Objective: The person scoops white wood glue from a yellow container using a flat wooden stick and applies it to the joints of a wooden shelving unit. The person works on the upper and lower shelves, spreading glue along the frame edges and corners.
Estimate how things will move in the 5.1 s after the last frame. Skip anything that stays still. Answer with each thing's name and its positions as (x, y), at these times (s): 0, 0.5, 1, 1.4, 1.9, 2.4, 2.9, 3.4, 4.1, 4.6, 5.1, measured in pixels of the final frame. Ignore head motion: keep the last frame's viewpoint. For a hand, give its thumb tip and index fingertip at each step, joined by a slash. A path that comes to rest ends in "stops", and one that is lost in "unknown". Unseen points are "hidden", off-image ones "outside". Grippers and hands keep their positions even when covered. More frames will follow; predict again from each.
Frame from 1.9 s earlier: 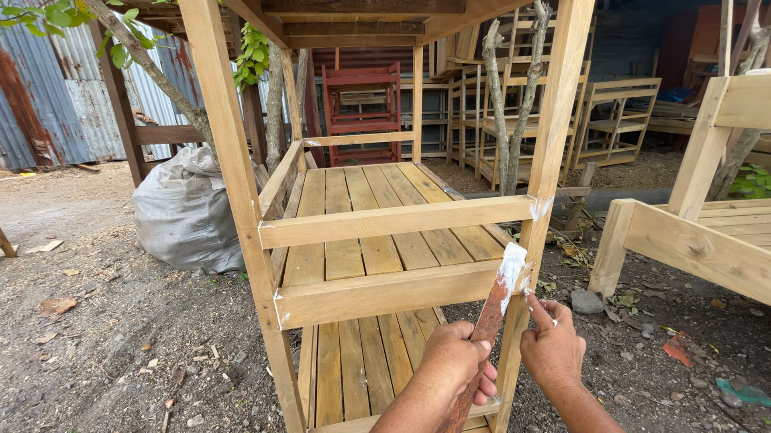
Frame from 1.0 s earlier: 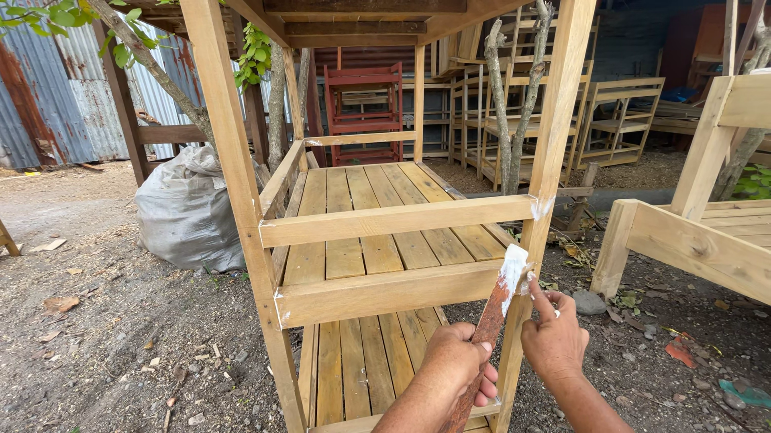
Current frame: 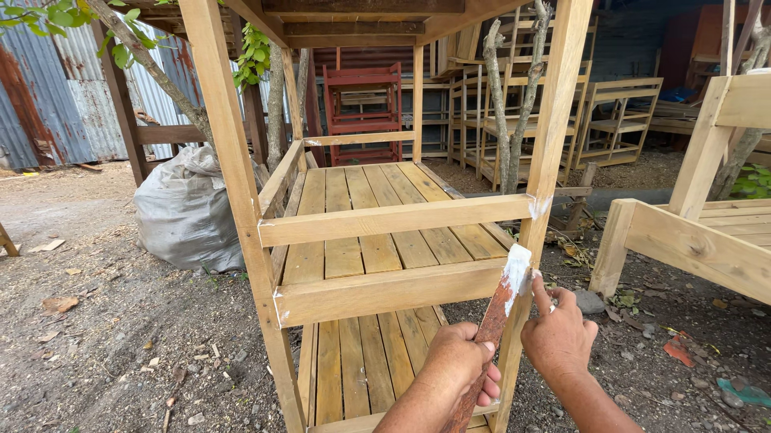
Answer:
flat reddish-brown wooden stick: (490, 328) (489, 328) (489, 331) (492, 338) (495, 349) (494, 349) (490, 349) (492, 349) (490, 349) (478, 344) (479, 343)
left hand: (489, 344)/(496, 346) (487, 344)/(491, 346) (489, 349)/(493, 346) (491, 355)/(498, 357) (494, 367)/(500, 370) (494, 365)/(500, 368) (491, 365)/(495, 371) (490, 367)/(497, 369) (490, 367)/(496, 370) (477, 360)/(482, 356) (475, 359)/(467, 343)
right hand: (538, 324)/(537, 278) (536, 316)/(544, 265) (554, 295)/(543, 268) (540, 303)/(531, 276) (544, 332)/(536, 301) (535, 347)/(524, 309) (532, 346)/(529, 309) (527, 351)/(522, 311) (530, 347)/(538, 298) (511, 366)/(517, 327) (515, 336)/(526, 293)

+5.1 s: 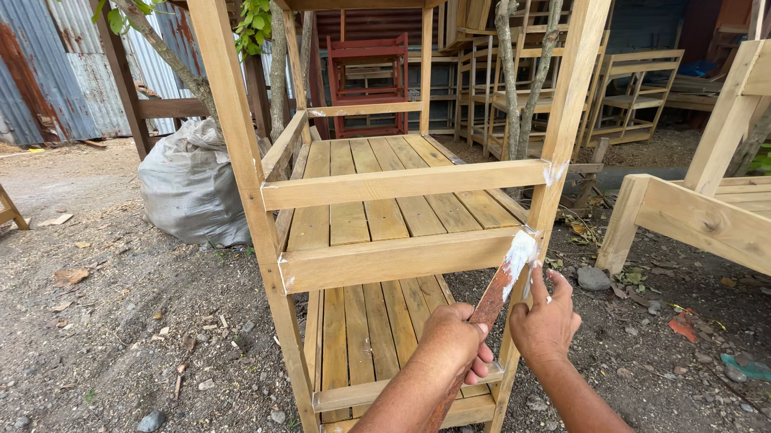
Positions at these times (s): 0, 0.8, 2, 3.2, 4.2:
flat reddish-brown wooden stick: (485, 312) (480, 310) (478, 319) (485, 328) (478, 364)
left hand: (482, 327)/(473, 312) (476, 327)/(470, 312) (469, 335)/(466, 320) (473, 345)/(474, 339) (467, 377)/(470, 383)
right hand: (522, 306)/(535, 263) (525, 307)/(516, 275) (541, 312)/(526, 281) (555, 315)/(543, 292) (552, 347)/(537, 321)

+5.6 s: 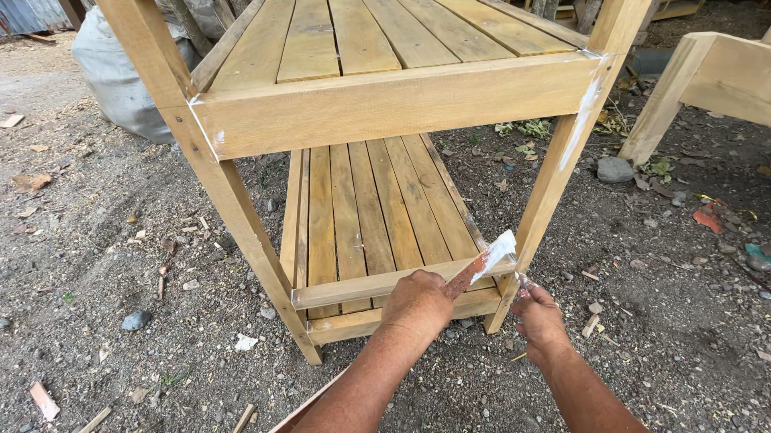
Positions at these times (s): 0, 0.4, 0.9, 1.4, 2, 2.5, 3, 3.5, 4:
left hand: (444, 296)/(445, 295) (443, 304)/(443, 300) (443, 305)/(443, 297) (443, 303)/(444, 298) (443, 305)/(446, 299) (443, 306)/(442, 299) (443, 305)/(442, 297) (444, 309)/(441, 304) (437, 313)/(440, 302)
right hand: (519, 295)/(514, 278) (513, 295)/(516, 279) (511, 292)/(511, 275) (513, 292)/(515, 271) (511, 289)/(515, 272) (507, 292)/(520, 270) (511, 282)/(518, 263) (510, 308)/(515, 270) (521, 271)/(513, 257)

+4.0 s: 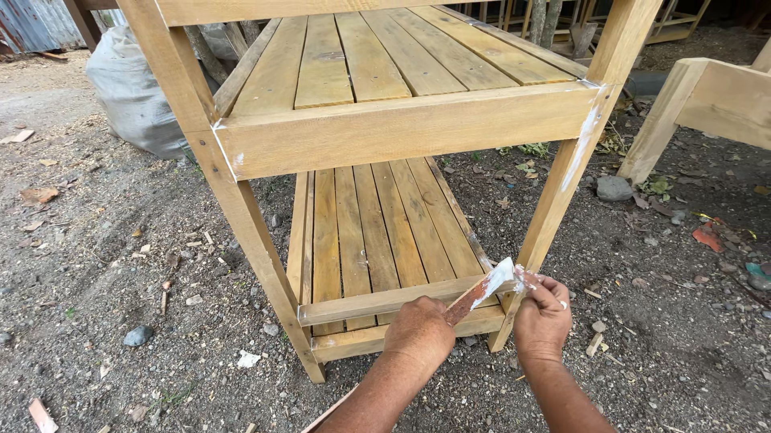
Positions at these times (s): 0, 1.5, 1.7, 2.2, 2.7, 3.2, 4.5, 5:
right hand: (525, 289)/(517, 275) (528, 306)/(535, 267) (528, 297)/(538, 254) (520, 319)/(527, 283) (517, 316)/(531, 278) (513, 322)/(525, 291) (507, 327)/(519, 290) (502, 309)/(505, 290)

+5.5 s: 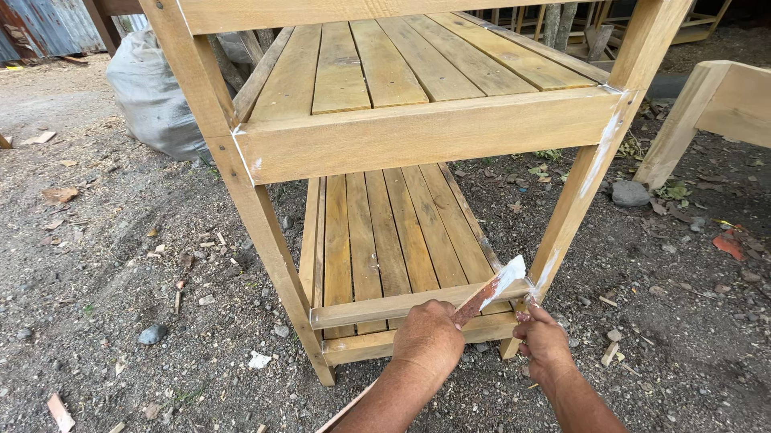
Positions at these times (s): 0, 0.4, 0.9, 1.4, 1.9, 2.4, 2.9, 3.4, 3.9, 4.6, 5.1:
left hand: (454, 331)/(457, 327) (450, 333)/(453, 332) (456, 341)/(458, 335) (452, 348)/(451, 337) (458, 342)/(459, 337) (460, 342)/(458, 337) (456, 339)/(458, 334) (466, 339)/(464, 335) stops
right hand: (522, 328)/(526, 302) (514, 323)/(518, 301) (526, 324)/(545, 289) (527, 317)/(531, 307) (538, 308)/(527, 291) (551, 330)/(539, 314) (528, 365)/(515, 319) (524, 351)/(518, 329) (528, 359)/(512, 316) (515, 344)/(518, 312) (516, 350)/(520, 316)

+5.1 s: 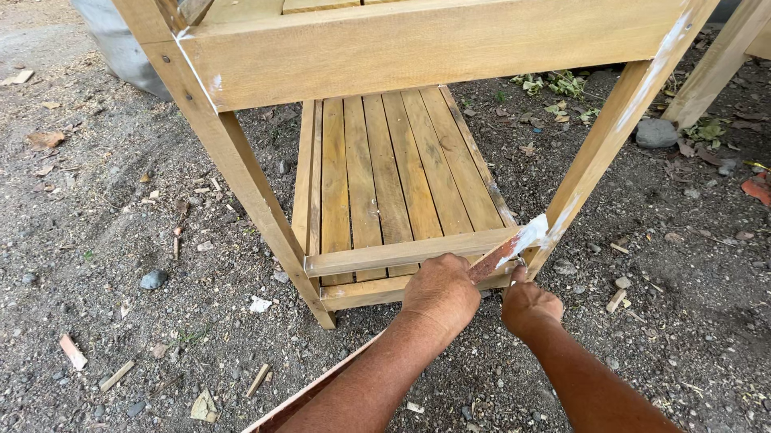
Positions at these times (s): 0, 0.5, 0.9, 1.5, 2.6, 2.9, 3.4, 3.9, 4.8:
flat reddish-brown wooden stick: (482, 268) (486, 271) (484, 270) (492, 267) (481, 278) stops
left hand: (469, 290)/(467, 283) (471, 294)/(471, 285) (471, 290)/(470, 286) (481, 290)/(479, 283) (466, 297)/(465, 294) (471, 305)/(465, 302) (463, 307)/(458, 301) (459, 305)/(453, 299) (465, 300)/(455, 294)
right hand: (519, 297)/(527, 263) (506, 319)/(523, 268) (514, 318)/(519, 276) (505, 301)/(525, 280) (493, 296)/(511, 270) (484, 296)/(498, 274) (480, 300)/(501, 277) (510, 292)/(514, 271) (527, 285)/(526, 260)

